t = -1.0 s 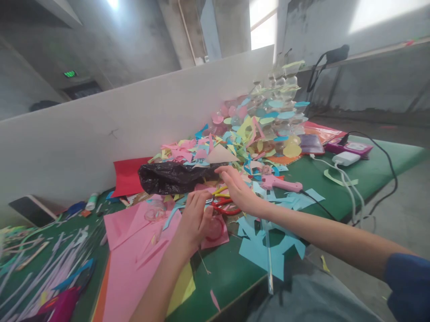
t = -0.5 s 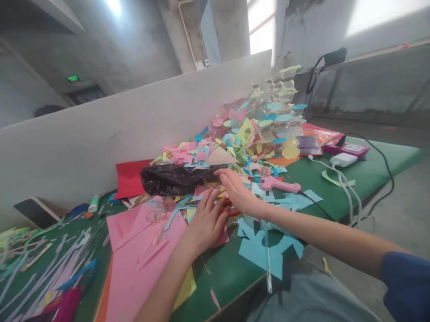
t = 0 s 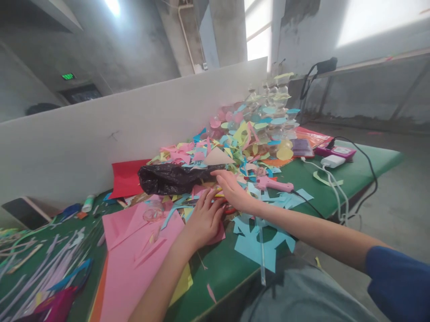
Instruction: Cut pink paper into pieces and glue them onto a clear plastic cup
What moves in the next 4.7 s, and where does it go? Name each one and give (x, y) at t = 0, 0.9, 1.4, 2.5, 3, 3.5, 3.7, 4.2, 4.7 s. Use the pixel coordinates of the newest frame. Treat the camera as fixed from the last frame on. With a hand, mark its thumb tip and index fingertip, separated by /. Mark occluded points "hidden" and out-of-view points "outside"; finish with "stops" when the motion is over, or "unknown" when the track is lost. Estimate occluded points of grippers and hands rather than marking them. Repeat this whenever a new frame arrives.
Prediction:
pink paper with clear plastic dome: (216, 233) (205, 214) (207, 204) (193, 188) (184, 182) (170, 181) (165, 179) (167, 179) (182, 185)
red and yellow scissors: (223, 201) (223, 201) (223, 201) (223, 201) (214, 194) (214, 188) (215, 184) (215, 181) (208, 193)
left hand: (220, 210)/(227, 202) (196, 205)/(203, 211) (202, 208)/(205, 200) (194, 189)/(188, 186) (183, 184)/(177, 190) (170, 184)/(161, 186) (163, 183)/(159, 186) (161, 183)/(165, 184) (182, 186)/(178, 191)
right hand: (220, 177)/(211, 175) (207, 190)/(208, 193) (201, 213)/(211, 212) (217, 202)/(220, 195) (220, 201)/(222, 197) (214, 205)/(220, 199) (210, 210)/(221, 199) (208, 205)/(218, 199) (208, 201)/(217, 199)

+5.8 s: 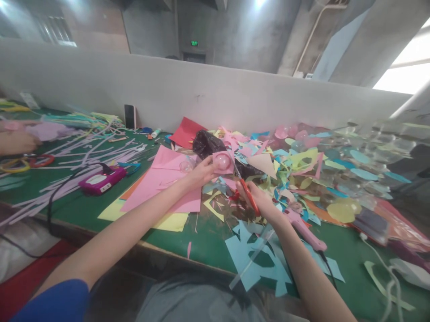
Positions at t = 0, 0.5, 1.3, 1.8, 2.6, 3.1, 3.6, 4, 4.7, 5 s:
left hand: (223, 162)/(223, 158) (227, 161)/(227, 156) (223, 162)/(225, 155) (225, 164)/(229, 156) (224, 161)/(225, 156) (222, 156)/(220, 154) (221, 157)/(221, 152) (220, 155)/(221, 150) (217, 153)/(216, 149) (220, 156)/(219, 151)

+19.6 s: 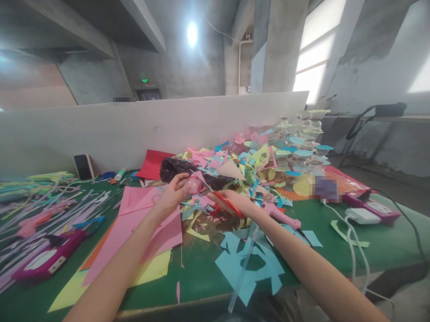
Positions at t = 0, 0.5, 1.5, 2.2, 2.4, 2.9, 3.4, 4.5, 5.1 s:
left hand: (192, 184)/(188, 177) (192, 184)/(188, 178) (189, 184)/(187, 177) (187, 180)/(182, 176) (189, 183)/(185, 177) (187, 181)/(183, 176) (184, 179)/(180, 175) stops

